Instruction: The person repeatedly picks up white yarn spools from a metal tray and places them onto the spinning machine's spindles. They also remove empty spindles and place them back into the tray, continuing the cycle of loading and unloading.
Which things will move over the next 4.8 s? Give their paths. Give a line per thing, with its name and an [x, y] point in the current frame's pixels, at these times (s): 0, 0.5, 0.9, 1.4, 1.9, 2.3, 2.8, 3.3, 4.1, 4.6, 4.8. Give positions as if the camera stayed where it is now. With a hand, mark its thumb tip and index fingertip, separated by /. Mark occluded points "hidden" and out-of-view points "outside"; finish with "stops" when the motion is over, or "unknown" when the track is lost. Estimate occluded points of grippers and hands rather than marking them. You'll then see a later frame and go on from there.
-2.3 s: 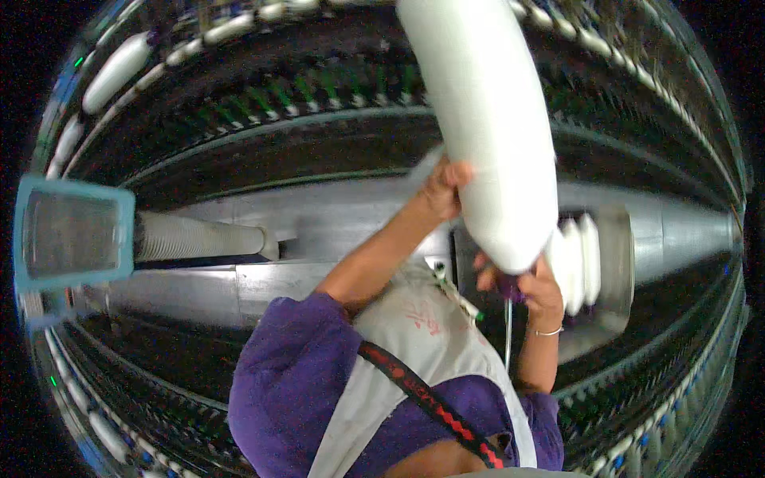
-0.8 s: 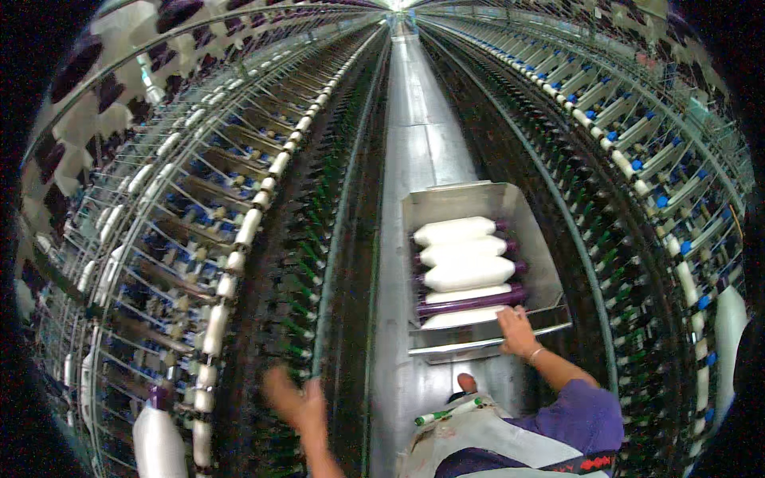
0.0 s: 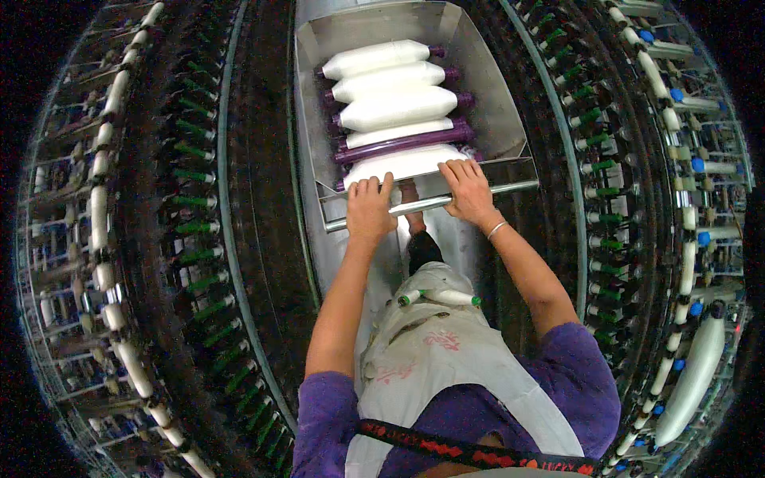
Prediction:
white yarn spool on purple core: [398, 109] [397, 103] [394, 108] [478, 39] [648, 131] [729, 242] [710, 237] [715, 244] [736, 228] stops
metal tray cart: [409, 108] [406, 60] [400, 47] [402, 35] outside [421, 36] [430, 28] [419, 10] outside outside outside
left hand: [387, 216]/[388, 175] [379, 200]/[381, 153] [374, 167]/[374, 131] [384, 130]/[375, 94] [631, 138]/[627, 97] [418, 120]/[427, 67] [412, 121]/[408, 90] [407, 90]/[408, 55] [408, 4]/outside outside outside
right hand: [449, 198]/[443, 163] [455, 98]/[454, 79] [452, 120]/[447, 105] [534, 118]/[516, 106] [584, 224]/[557, 187] [677, 312]/[693, 310] [699, 333]/[710, 331] [694, 349]/[723, 334] [550, 33]/[559, 28] outside outside

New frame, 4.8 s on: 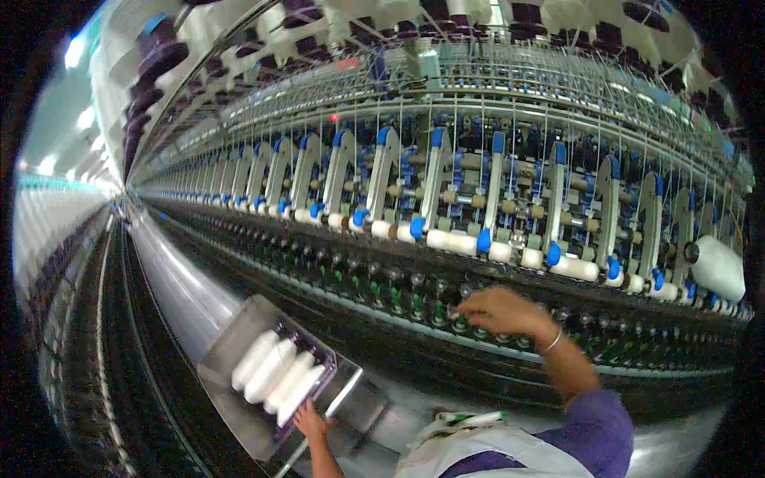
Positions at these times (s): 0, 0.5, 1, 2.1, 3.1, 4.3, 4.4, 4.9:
white yarn spool on purple core: [270, 370] [270, 370] [270, 370] [270, 370] [270, 370] [270, 370] [270, 370] [284, 379]
metal tray cart: [277, 382] [228, 346] [228, 346] [228, 346] [228, 346] [261, 383] [255, 378] [248, 375]
nearly empty purple bobbin with thin yarn layer: hidden hidden hidden outside [426, 266] [432, 202] stops
left hand: [335, 423]/[309, 402] [349, 326]/[351, 310] [479, 85]/[481, 81] [420, 33]/[397, 19] [424, 357]/[429, 371] [309, 437]/[293, 427] [309, 437]/[296, 430] [321, 437]/[313, 440]
right hand: [468, 319]/[461, 310] [482, 55]/[476, 54] [455, 65]/[474, 73] [433, 0]/outside [470, 335]/[481, 301] [299, 374]/[294, 363] [299, 366]/[293, 351] [310, 355]/[311, 349]

